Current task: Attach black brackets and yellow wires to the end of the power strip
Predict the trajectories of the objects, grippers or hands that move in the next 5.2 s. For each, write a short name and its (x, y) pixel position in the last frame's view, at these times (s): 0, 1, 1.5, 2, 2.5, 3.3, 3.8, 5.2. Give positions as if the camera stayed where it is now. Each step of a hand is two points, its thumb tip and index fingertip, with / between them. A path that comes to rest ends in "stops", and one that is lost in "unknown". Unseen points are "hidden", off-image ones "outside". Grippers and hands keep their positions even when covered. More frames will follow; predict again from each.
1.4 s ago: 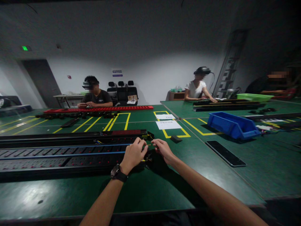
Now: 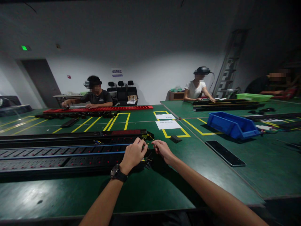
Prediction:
flat black cover plate: (176, 139) (176, 139) (176, 139) (176, 139) (176, 139) (176, 139) (174, 138) (146, 136)
left hand: (147, 145)/(145, 146) (140, 137)/(141, 136) (141, 138)/(140, 138) (140, 137)/(140, 138) (140, 138)/(140, 139) (144, 139)/(142, 138) (143, 139)/(144, 137) (141, 139)/(145, 138)
right hand: (153, 142)/(152, 144) (152, 143)/(152, 144) (151, 143)/(151, 143) (147, 141)/(144, 138) (148, 142)/(143, 139) (149, 145)/(143, 138) (176, 130)/(175, 128) (150, 140)/(150, 139)

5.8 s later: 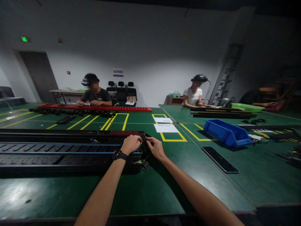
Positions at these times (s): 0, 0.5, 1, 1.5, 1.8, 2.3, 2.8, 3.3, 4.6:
black connector with yellow wires: (147, 136) (147, 136) (147, 136) (147, 136) (147, 137) (149, 139) (160, 135) stops
right hand: (147, 141)/(145, 139) (147, 145)/(142, 140) (149, 149)/(141, 140) (149, 149)/(141, 139) (150, 146)/(145, 139) (151, 142)/(148, 138) (160, 138)/(159, 140) (161, 139)/(160, 142) (146, 144)/(146, 146)

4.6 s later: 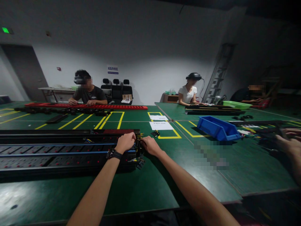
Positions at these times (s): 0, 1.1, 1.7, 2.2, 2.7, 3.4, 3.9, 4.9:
flat black cover plate: (138, 139) (139, 140) (155, 134) (166, 137) (166, 140) hidden hidden (165, 139)
black terminal block: (140, 163) (140, 163) (140, 163) (140, 163) (140, 163) (140, 163) (140, 163) (158, 148)
left hand: (132, 140)/(134, 139) (133, 139)/(137, 139) (133, 139)/(137, 139) (133, 138)/(134, 139) (132, 134)/(132, 136) (134, 136)/(135, 139) (134, 139)/(134, 143) (135, 157)/(136, 159)
right hand: (141, 142)/(141, 144) (141, 139)/(138, 140) (160, 133)/(158, 132) (171, 134)/(170, 134) (164, 136)/(169, 136) (161, 137)/(169, 138) (153, 137)/(153, 138) (162, 144)/(161, 146)

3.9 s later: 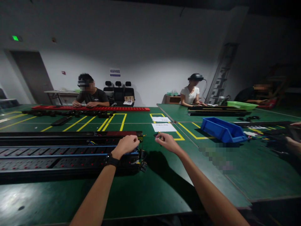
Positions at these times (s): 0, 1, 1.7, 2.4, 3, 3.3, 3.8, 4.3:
black terminal block: (143, 166) (161, 150) (162, 151) stops
flat black cover plate: (142, 154) (142, 154) (143, 153) (171, 137) (169, 139) stops
left hand: (137, 141)/(137, 145) (138, 159)/(139, 161) (134, 156)/(133, 158) (138, 145)/(135, 153) (140, 145)/(136, 151) (140, 146)/(136, 151) (131, 134)/(130, 140) (132, 140)/(133, 145)
right hand: (156, 139)/(156, 140) (165, 146)/(164, 148) (145, 148)/(146, 150) (174, 136)/(173, 133) (168, 136)/(170, 136) (167, 138)/(168, 139) (145, 148)/(143, 149) (144, 151)/(140, 150)

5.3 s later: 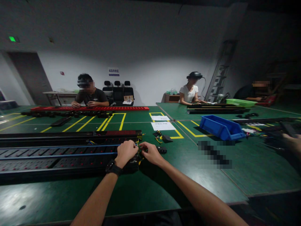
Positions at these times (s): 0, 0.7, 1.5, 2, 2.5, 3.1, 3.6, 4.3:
short yellow wire: (140, 146) (141, 142) (150, 137) (165, 140) (165, 141) (165, 144) stops
left hand: (135, 147)/(135, 149) (139, 138)/(140, 143) (137, 139)/(140, 139) (133, 138)/(136, 140) (133, 139)/(135, 138) (136, 136)/(142, 137) (140, 137)/(147, 140) (127, 134)/(129, 132)
right hand: (144, 152)/(139, 147) (143, 144)/(143, 145) (151, 138)/(151, 139) (168, 139)/(168, 140) unknown

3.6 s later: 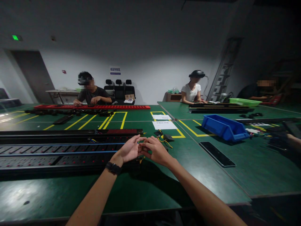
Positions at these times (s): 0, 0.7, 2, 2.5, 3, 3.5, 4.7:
short yellow wire: (167, 143) (167, 143) (167, 143) (166, 140) (164, 138) (162, 137) (161, 143)
left hand: (141, 136)/(148, 139) (128, 133)/(130, 130) stops
right hand: (142, 152)/(140, 147) (172, 134)/(172, 133) (177, 145)/(174, 142) unknown

